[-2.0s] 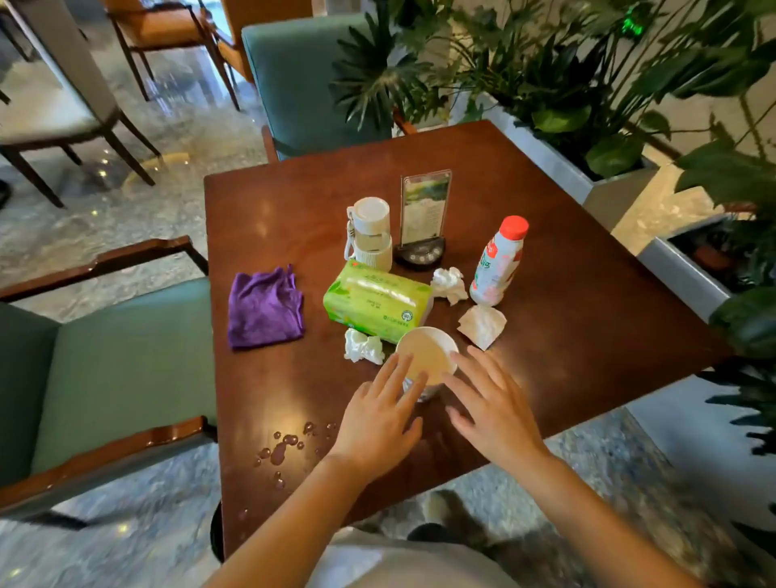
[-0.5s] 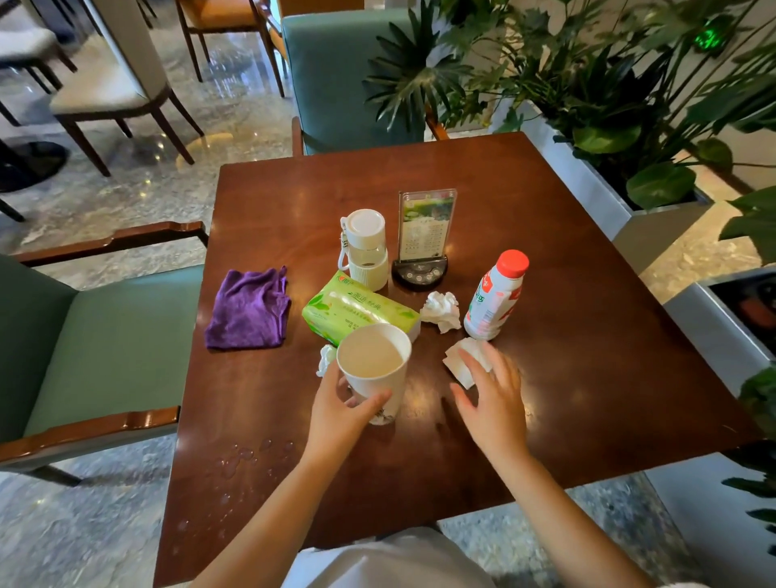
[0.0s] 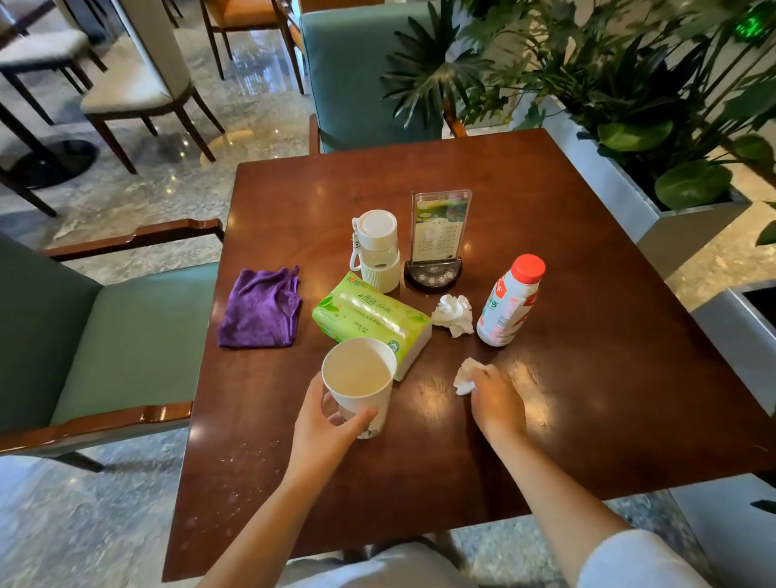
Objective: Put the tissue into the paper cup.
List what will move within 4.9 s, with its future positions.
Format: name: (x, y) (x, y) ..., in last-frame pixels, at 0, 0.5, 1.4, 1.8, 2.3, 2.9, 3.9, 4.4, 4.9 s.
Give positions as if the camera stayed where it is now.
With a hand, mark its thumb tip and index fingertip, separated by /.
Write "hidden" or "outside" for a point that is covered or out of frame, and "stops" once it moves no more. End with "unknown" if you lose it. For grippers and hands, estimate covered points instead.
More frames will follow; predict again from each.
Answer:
white paper cup: (359, 383) (374, 379) (363, 373) (343, 378) (357, 381) (326, 385) (240, 438) (284, 411) (322, 394)
flat white tissue: (467, 376) (392, 349) (366, 376) (346, 381) (360, 384) hidden hidden hidden hidden
crumpled white tissue: (452, 315) (452, 315) (452, 315) (450, 312) (464, 336) (331, 361) (243, 426) (288, 401) hidden
crumpled white tissue: (335, 366) (335, 366) hidden hidden hidden hidden (338, 370) (316, 355) (315, 380)
left hand: (374, 412)/(343, 362) (393, 404)/(364, 349) (379, 404)/(342, 351) (361, 411)/(320, 360) (374, 411)/(338, 357) (351, 409)/(320, 358) (265, 468)/(215, 422) (304, 440)/(261, 391) (346, 423)/(317, 370)
right hand: (482, 383)/(470, 365) (414, 361)/(399, 345) (445, 331)/(438, 312) (445, 325)/(435, 315) (461, 353)/(464, 331) (335, 406)/(325, 375) (343, 386)/(335, 378) (349, 375)/(333, 359) (321, 427)/(313, 405)

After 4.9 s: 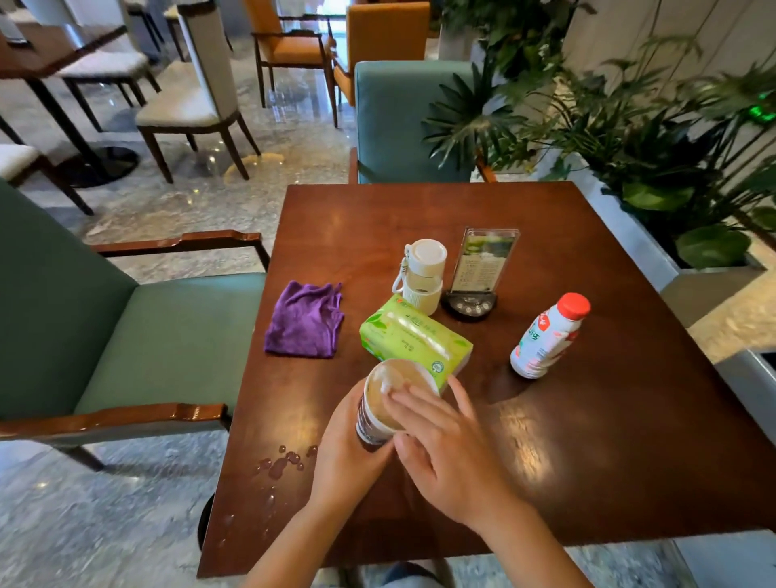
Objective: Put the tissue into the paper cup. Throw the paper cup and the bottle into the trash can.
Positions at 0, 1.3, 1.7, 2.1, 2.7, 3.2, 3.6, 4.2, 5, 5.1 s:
white paper cup: (388, 400) (427, 391) (393, 365) (211, 395) outside (171, 517) (226, 507) (220, 518) stops
crumpled white tissue: (393, 384) (428, 384) (393, 357) (209, 388) outside (171, 512) (228, 503) hidden hidden hidden
white bottle with red cap: (548, 337) (543, 337) (512, 334) (293, 409) (73, 532) (212, 514) (253, 514) (245, 531) stops
left hand: (408, 430)/(387, 377) (442, 424)/(415, 370) (411, 396)/(380, 347) (230, 434)/(193, 388) (15, 563)/outside (177, 538)/(158, 512) (227, 521)/(219, 500) (212, 523)/(211, 507) (11, 490)/(25, 470) (28, 480)/(40, 465)
right hand: (395, 429)/(382, 409) (552, 327)/(549, 295) (520, 329)/(531, 292) (277, 402)/(276, 374) (60, 541)/(42, 511) (205, 520)/(201, 503) (248, 520)/(244, 505) (236, 542)/(236, 519) (75, 518)/(84, 502) (93, 496)/(107, 482)

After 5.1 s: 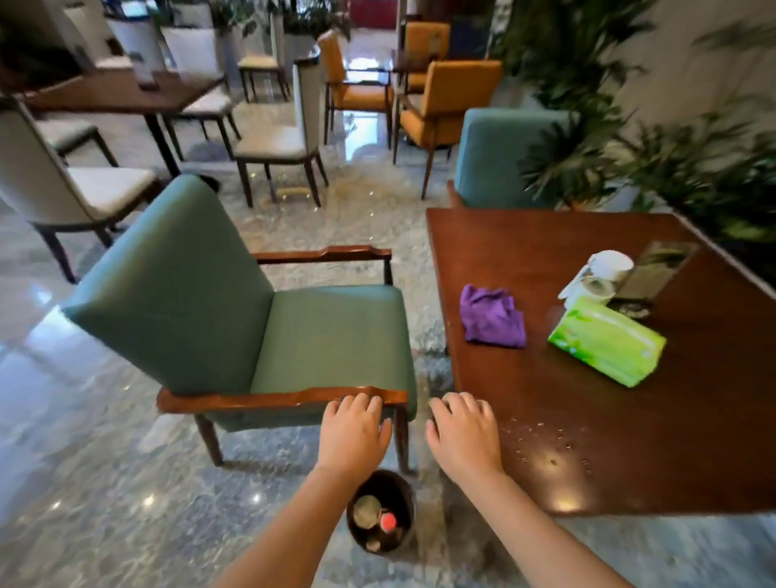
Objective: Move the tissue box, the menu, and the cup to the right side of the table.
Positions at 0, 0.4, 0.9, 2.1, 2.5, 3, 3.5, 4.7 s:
green tissue pack: (606, 342) (606, 342) (606, 342) (598, 334) (604, 328) (720, 340) outside outside
left hand: (389, 413)/(376, 406) (491, 407)/(474, 409) (615, 382)/(592, 380) (706, 433)/(684, 394) (705, 433)/(684, 393) (707, 435)/(684, 398) (719, 406)/(687, 375) (708, 411)/(682, 377)
right hand: (432, 430)/(436, 421) (534, 414)/(538, 403) (656, 360)/(647, 348) (630, 362)/(600, 332) (637, 356)/(612, 324) (746, 377)/(727, 338) outside (676, 266)/(670, 236)

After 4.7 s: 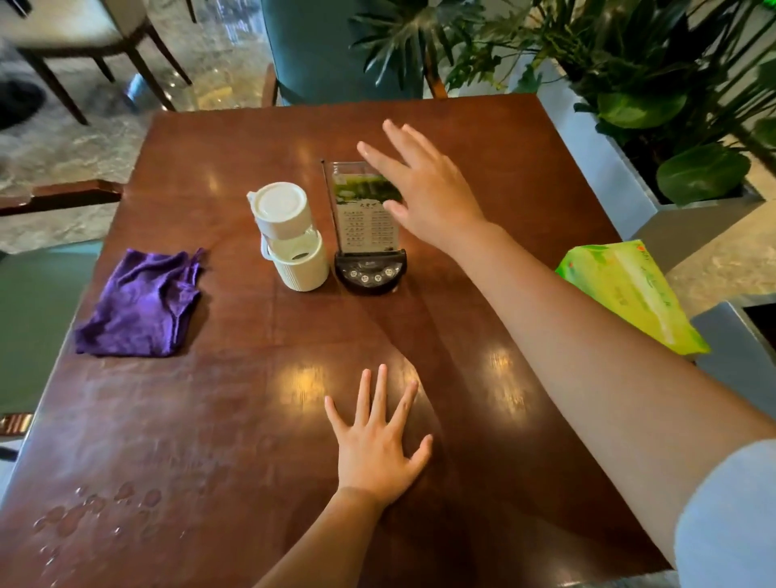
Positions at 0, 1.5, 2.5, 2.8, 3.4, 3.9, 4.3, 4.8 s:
acrylic menu stand: (366, 225) (555, 250) stops
white lidded cup with strap: (290, 236) (290, 236) (290, 236) (288, 238) (420, 262) (589, 335) (582, 344) (574, 347)
right hand: (390, 202)/(366, 143) (602, 243)/(613, 192) (287, 251)/(250, 198) (278, 236)/(253, 199) (425, 271)/(425, 228) (596, 333)/(609, 296) (592, 347)/(612, 307) (595, 352)/(615, 304)

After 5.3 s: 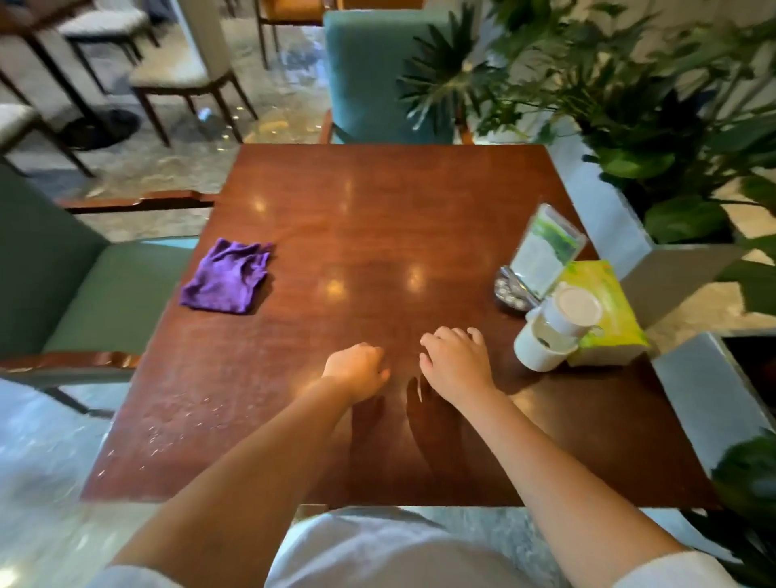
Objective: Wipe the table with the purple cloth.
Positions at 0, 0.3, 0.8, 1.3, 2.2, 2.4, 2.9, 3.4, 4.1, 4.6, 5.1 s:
purple cloth: (227, 278) (227, 278) (227, 278) (236, 274) (323, 342) (331, 379) (305, 411) (309, 406) (294, 421) (255, 421) (133, 444)
left hand: (386, 364)/(378, 360) (301, 337)/(297, 335) (205, 290)/(204, 274) (226, 286)/(233, 264) (312, 342)/(320, 344) (319, 398)/(326, 394) (297, 444)/(292, 418) (304, 454)/(298, 406) (198, 342)/(221, 318) stops
right hand: (426, 351)/(426, 347) (338, 323)/(339, 318) (252, 282)/(255, 269) (241, 286)/(243, 263) (346, 341)/(341, 333) (355, 387)/(347, 380) (312, 424)/(320, 407) (306, 429)/(313, 401) (280, 425)/(307, 382) (244, 397)/(273, 379) (114, 431)/(138, 405)

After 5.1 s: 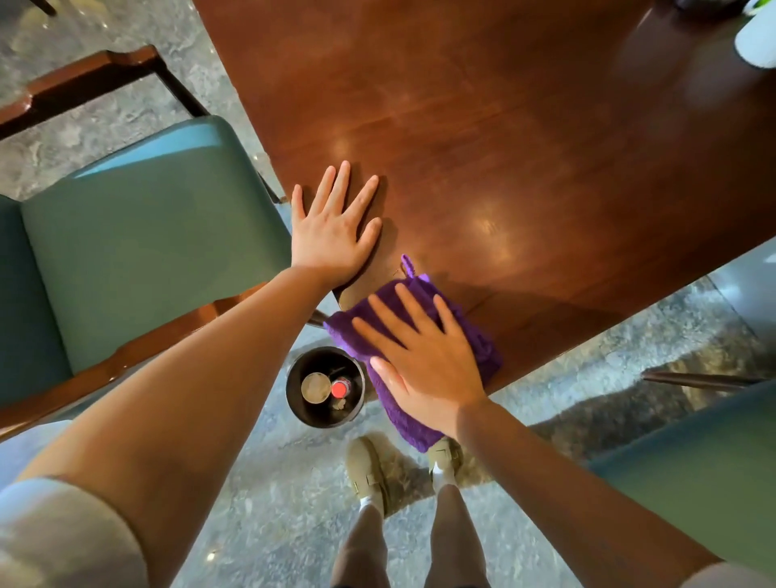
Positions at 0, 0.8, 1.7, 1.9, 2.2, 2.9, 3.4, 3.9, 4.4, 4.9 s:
purple cloth: (410, 358) hidden (417, 286) (420, 287) (424, 314) (433, 239) (338, 58) (300, 23) (300, 55) (314, 22)
left hand: (376, 216)/(372, 176) (375, 210)/(371, 169) (420, 336)/(418, 289) (416, 332)/(417, 283) (423, 360)/(425, 326) (408, 238)/(408, 219) (304, 53)/(310, 41) (279, 24)/(279, 13) (308, 100)/(303, 71) (322, 43)/(295, 16)

